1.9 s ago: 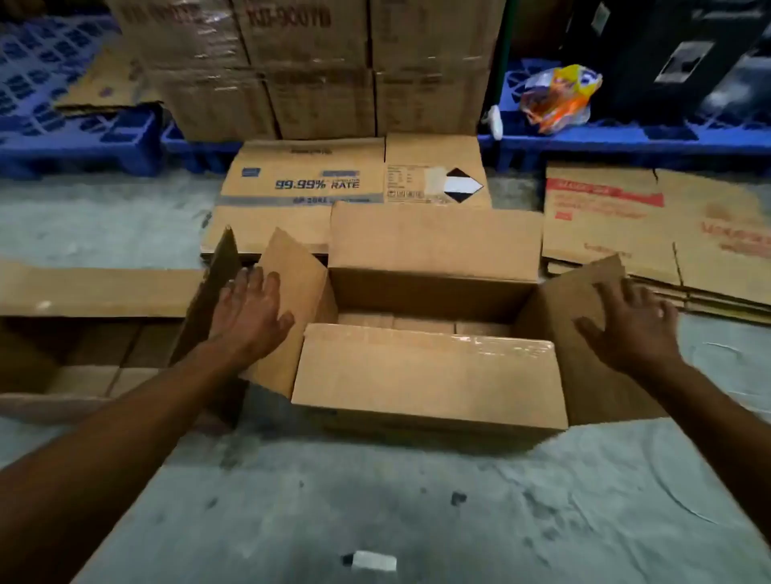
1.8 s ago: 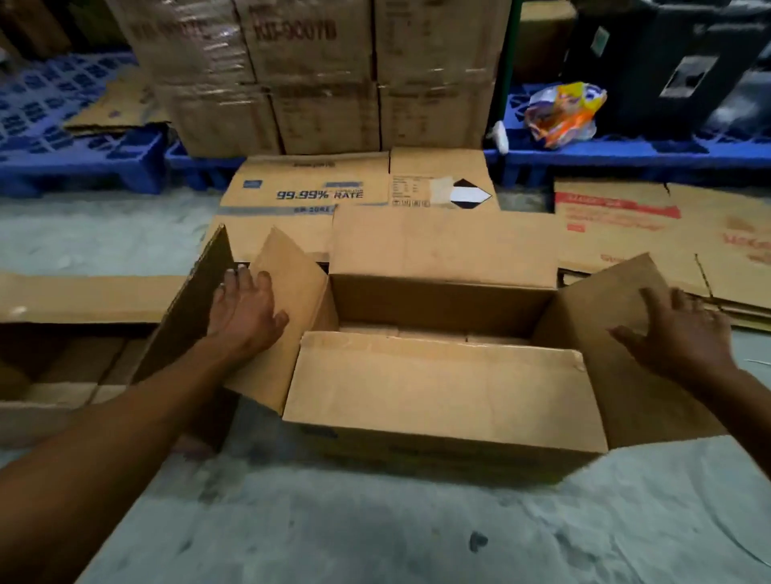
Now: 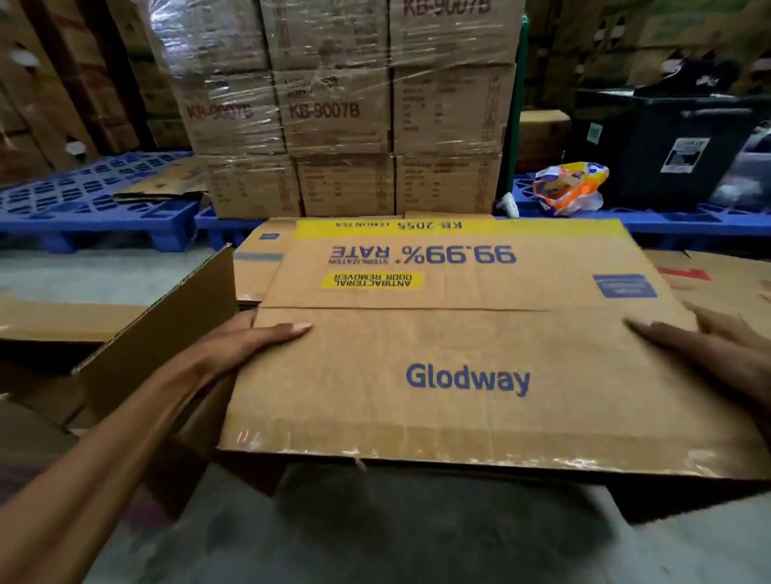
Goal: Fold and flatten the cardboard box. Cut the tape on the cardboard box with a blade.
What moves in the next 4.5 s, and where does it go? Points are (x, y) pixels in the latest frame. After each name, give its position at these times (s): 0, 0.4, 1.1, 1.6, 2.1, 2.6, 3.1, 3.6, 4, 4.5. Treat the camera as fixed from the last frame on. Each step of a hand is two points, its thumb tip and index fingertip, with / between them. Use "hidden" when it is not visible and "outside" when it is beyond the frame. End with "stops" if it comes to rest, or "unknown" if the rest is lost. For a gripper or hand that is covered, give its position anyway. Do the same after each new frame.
cardboard box with yellow stripe: (464, 337) (435, 377) (404, 400) (389, 422) (395, 410) (423, 393) (452, 501) (428, 484) (440, 463) (453, 467)
blade with white wrapped handle: outside outside outside outside (438, 572) (620, 366) (656, 472) (669, 458) (662, 434) (645, 440)
left hand: (309, 332)/(305, 320) (287, 440)/(258, 382) (421, 392)/(414, 341) (424, 432)/(429, 367) (411, 398)/(410, 374) (305, 329)/(275, 307) (298, 419)/(281, 425) (470, 413)/(449, 379) (600, 384)/(548, 344) (578, 383)/(544, 346)
right hand: (632, 312)/(637, 309) (554, 445)/(594, 393) outside outside (445, 581)/(451, 572) (623, 372)/(609, 400) (661, 468)/(660, 515) (663, 457)/(650, 481) (658, 429)/(647, 458) (633, 428)/(634, 459)

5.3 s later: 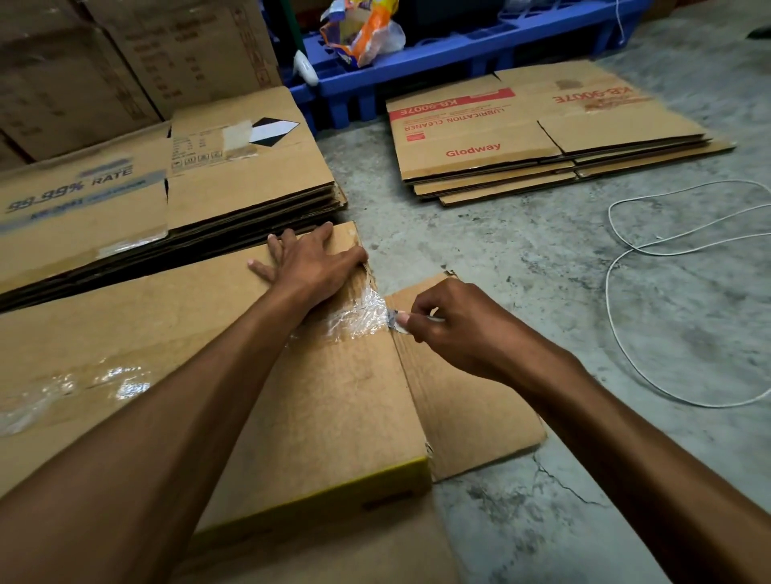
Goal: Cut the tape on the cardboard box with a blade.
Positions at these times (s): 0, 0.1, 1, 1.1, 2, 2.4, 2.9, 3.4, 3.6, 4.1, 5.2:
cardboard box with yellow stripe: (253, 403) (249, 406) (166, 455) (153, 456) (154, 460) (153, 459) (162, 462) (195, 435) (192, 457) (319, 443) (253, 430)
blade with white wrapped handle: (400, 321) (402, 323) (332, 320) (316, 326) (288, 354) (329, 341) (394, 322) (379, 299) (362, 297) (463, 312) (188, 247)
left hand: (363, 249)/(327, 221) (364, 248)/(326, 220) (251, 343)/(253, 301) (231, 348)/(246, 307) (210, 355)/(240, 320) (211, 358)/(241, 327) (215, 357)/(244, 328) (79, 367)/(52, 360) outside (177, 321)/(155, 303) (45, 408)/(45, 444)
right hand: (391, 309)/(410, 340) (395, 312)/(413, 344) (338, 309)/(358, 316) (324, 309)/(344, 318) (304, 331)/(318, 341) (345, 321)/(342, 331) (410, 308)/(399, 310) (380, 299)/(385, 320) (362, 305)/(364, 329) (463, 316)/(471, 335) (179, 237)/(204, 239)

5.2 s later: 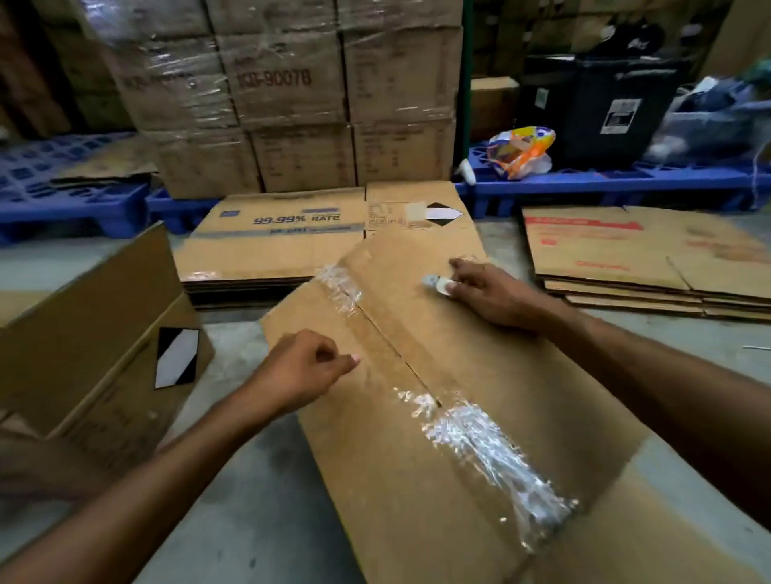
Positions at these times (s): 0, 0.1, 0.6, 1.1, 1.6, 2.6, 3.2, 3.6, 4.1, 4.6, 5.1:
cardboard box with yellow stripe: (464, 415) (461, 411) (458, 415) (395, 463) (377, 468) (391, 457) (400, 460) (396, 459) (375, 457) (352, 459) (348, 458)
blade with white wrapped handle: (442, 285) (448, 276) (605, 348) (467, 304) (521, 318) (578, 410) (593, 432) (602, 456) (622, 414) (465, 416) (451, 417)
left hand: (360, 355)/(340, 377) (342, 335)/(322, 334) (365, 279)/(318, 275) (245, 401)/(190, 388) (406, 358)/(385, 326) (519, 358)/(472, 326) (519, 355)/(472, 330) (519, 355)/(471, 329) (481, 367)/(462, 328) (417, 379)/(403, 336) (414, 376)/(401, 335)
right hand: (447, 278)/(447, 282) (452, 273)/(453, 279) (611, 349)/(608, 364) (474, 301)/(477, 318) (516, 311)/(517, 332) (569, 402)/(573, 431) (575, 423)/(591, 455) (589, 446)/(601, 481) (608, 404)/(626, 434) (480, 408)/(486, 414) (467, 397)/(472, 409)

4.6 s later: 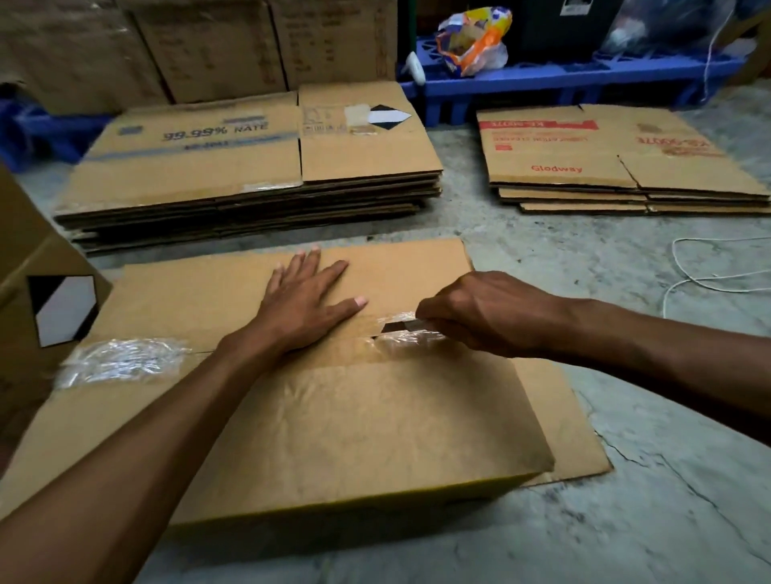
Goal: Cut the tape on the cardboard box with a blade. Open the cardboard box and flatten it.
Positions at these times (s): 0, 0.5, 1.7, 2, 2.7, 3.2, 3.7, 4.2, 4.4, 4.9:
cardboard box with yellow stripe: (301, 385) (298, 385) (308, 384) (285, 335) (279, 327) (284, 334) (312, 301) (328, 244) (314, 234) (319, 216)
blade with white wrapped handle: (407, 325) (397, 328) (505, 293) (474, 251) (382, 535) (397, 554) stops
left hand: (363, 297)/(346, 253) (360, 294)/(344, 253) (427, 377)/(403, 299) (397, 297)/(375, 250) (388, 278)/(363, 240) (285, 287)/(267, 261) (127, 258)/(94, 282) (136, 227)/(93, 232) (16, 119)/outside (163, 108)/(12, 63)
right hand: (428, 318)/(435, 324) (414, 308)/(421, 320) (506, 293)/(499, 313) (475, 251)/(468, 265) (400, 527)/(402, 515) (360, 278)/(376, 298) (432, 213)/(460, 207) (465, 211)/(506, 187) (535, 67)/(523, 84) (368, 277)/(351, 225)

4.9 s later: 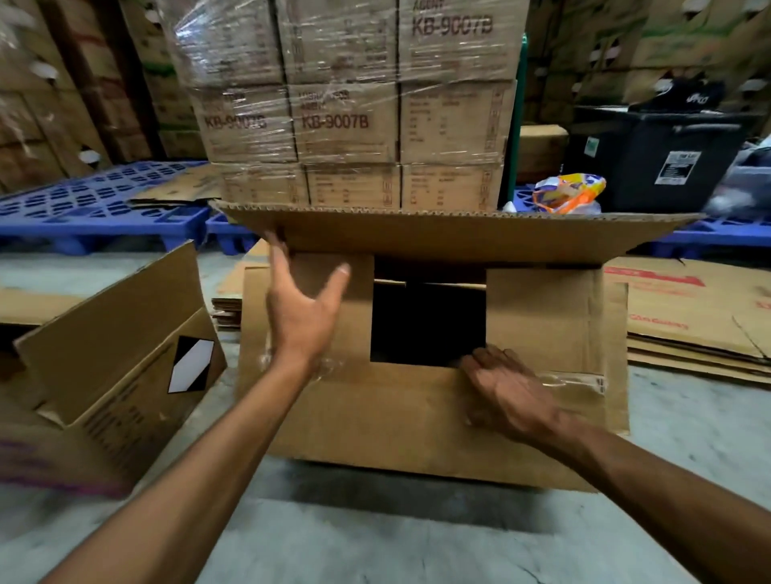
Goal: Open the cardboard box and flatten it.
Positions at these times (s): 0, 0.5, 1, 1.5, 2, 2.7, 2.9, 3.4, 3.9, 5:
cardboard box with yellow stripe: (434, 349) (436, 363) (447, 364) (459, 346) (410, 382) (422, 485) (425, 483) (429, 479) (416, 461) (430, 464)
left hand: (345, 261)/(265, 227) (379, 336)/(365, 339) (320, 310)/(313, 278) (294, 280)/(297, 274) (239, 348)/(234, 345) (207, 565)/(232, 564) outside (364, 493)/(346, 451) (367, 484)/(350, 441) (430, 538)/(418, 500)
right hand: (464, 409)/(454, 356) (440, 479)/(449, 468) (482, 385)/(482, 352) (626, 367)/(608, 325) (597, 468)/(574, 387) outside/(536, 566) outside/(538, 573) (436, 513)/(432, 456) (431, 512)/(432, 459) outside/(521, 560)

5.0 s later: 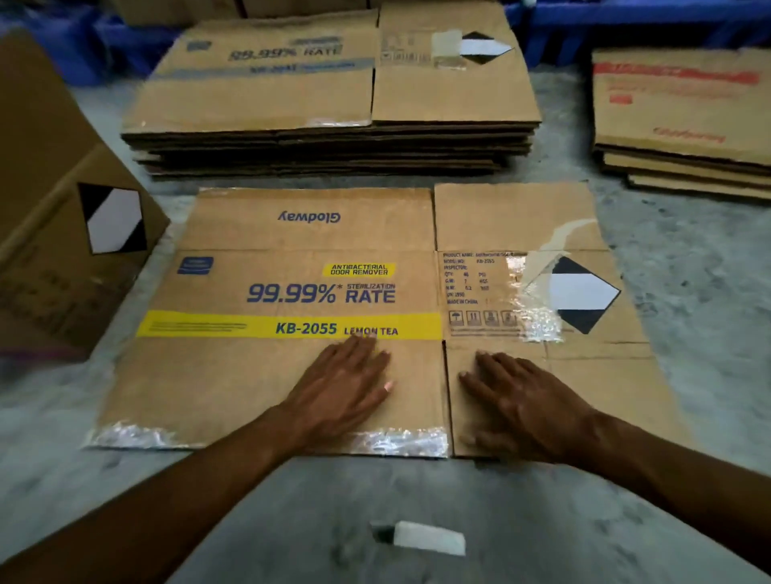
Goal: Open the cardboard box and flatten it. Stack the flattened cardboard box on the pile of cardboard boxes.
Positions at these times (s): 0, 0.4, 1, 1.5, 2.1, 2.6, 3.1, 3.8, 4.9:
cardboard box with yellow stripe: (398, 313) (388, 329) (386, 301) outside outside (315, 48) stops
cardboard box with purple stripe: (66, 223) (66, 223) (66, 223) (66, 223) (66, 223) (66, 223) (66, 223) outside (400, 252)
left hand: (397, 382)/(389, 346) (331, 478)/(337, 396) (263, 372)/(297, 344) outside outside (252, 127)/(276, 97) (126, 61)/(150, 40) outside (70, 185)/(7, 172)
right hand: (470, 421)/(490, 389) (475, 464)/(448, 385) (461, 347)/(445, 319) outside outside (386, 124)/(371, 91) (213, 111)/(179, 72) (76, 156)/(53, 164) (647, 169)/(638, 177)

